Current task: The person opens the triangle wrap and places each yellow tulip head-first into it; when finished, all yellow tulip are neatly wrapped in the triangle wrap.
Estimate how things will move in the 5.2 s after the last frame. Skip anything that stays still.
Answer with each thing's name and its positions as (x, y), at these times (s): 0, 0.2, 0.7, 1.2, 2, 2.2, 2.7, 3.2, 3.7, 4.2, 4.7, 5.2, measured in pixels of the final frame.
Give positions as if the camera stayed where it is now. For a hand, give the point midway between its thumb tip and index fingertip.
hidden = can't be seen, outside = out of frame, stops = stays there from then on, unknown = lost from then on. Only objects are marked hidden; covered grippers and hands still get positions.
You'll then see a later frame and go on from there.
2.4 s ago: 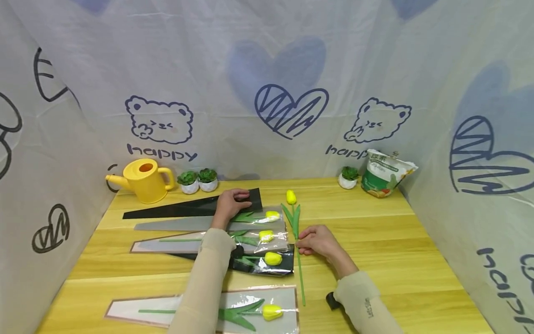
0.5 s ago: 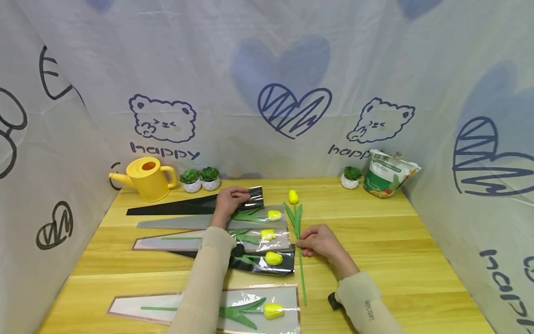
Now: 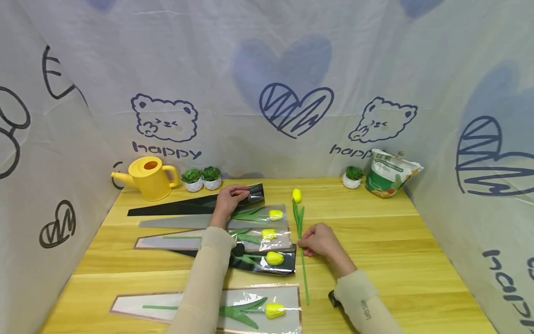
yellow tulip with green stem: (300, 228) (301, 228) (304, 220) (315, 204) (339, 188) (346, 188) (344, 188) (329, 186) (324, 184) (316, 186) (306, 187) (298, 187)
black triangular flower wrap: (209, 203) (210, 203) (209, 204) (209, 204) (210, 205) (210, 205) (211, 204) (210, 205) (210, 205) (211, 205) (216, 205) (220, 207)
right hand: (297, 240) (297, 240) (300, 230) (311, 213) (323, 196) (327, 194) (323, 192) (310, 189) (305, 186) (297, 188) (288, 191) (282, 191)

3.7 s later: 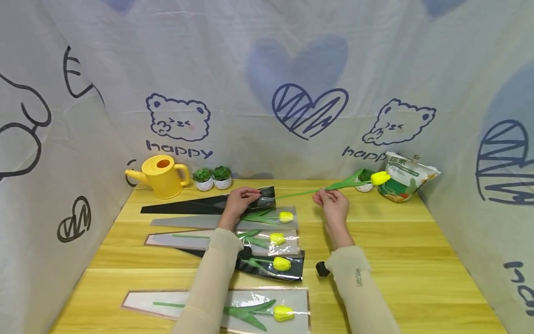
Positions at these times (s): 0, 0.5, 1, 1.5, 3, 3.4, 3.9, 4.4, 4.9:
yellow tulip with green stem: (335, 186) (327, 188) (316, 189) (309, 189) (301, 202) stops
black triangular flower wrap: (220, 204) (221, 204) (226, 205) (230, 206) (234, 205) stops
left hand: (259, 192) (259, 193) (265, 193) (268, 192) (274, 196) stops
right hand: (316, 188) (308, 190) (298, 193) (292, 193) (328, 189) (326, 191) (322, 201) (322, 202) (321, 196)

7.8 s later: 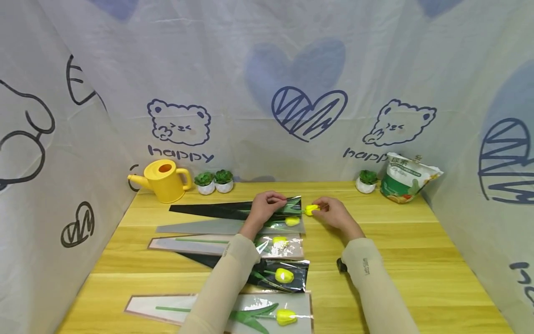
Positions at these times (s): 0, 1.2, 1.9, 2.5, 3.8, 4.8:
yellow tulip with green stem: (283, 211) (281, 208) (280, 206) (280, 204) (276, 206) (272, 206)
black triangular flower wrap: (245, 210) (247, 208) (251, 207) (255, 207) stops
left hand: (284, 199) (287, 197) (291, 197) (282, 198) (270, 201) (271, 201)
right hand: (309, 206) (304, 200) (301, 199) (303, 200) (304, 200) (298, 200)

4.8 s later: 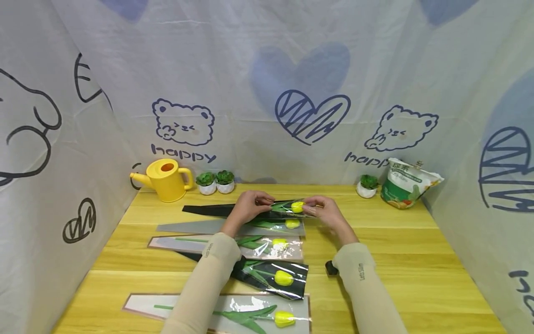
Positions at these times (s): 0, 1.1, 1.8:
left hand: (272, 202) (268, 201) (255, 190)
right hand: (299, 203) (304, 200) (313, 189)

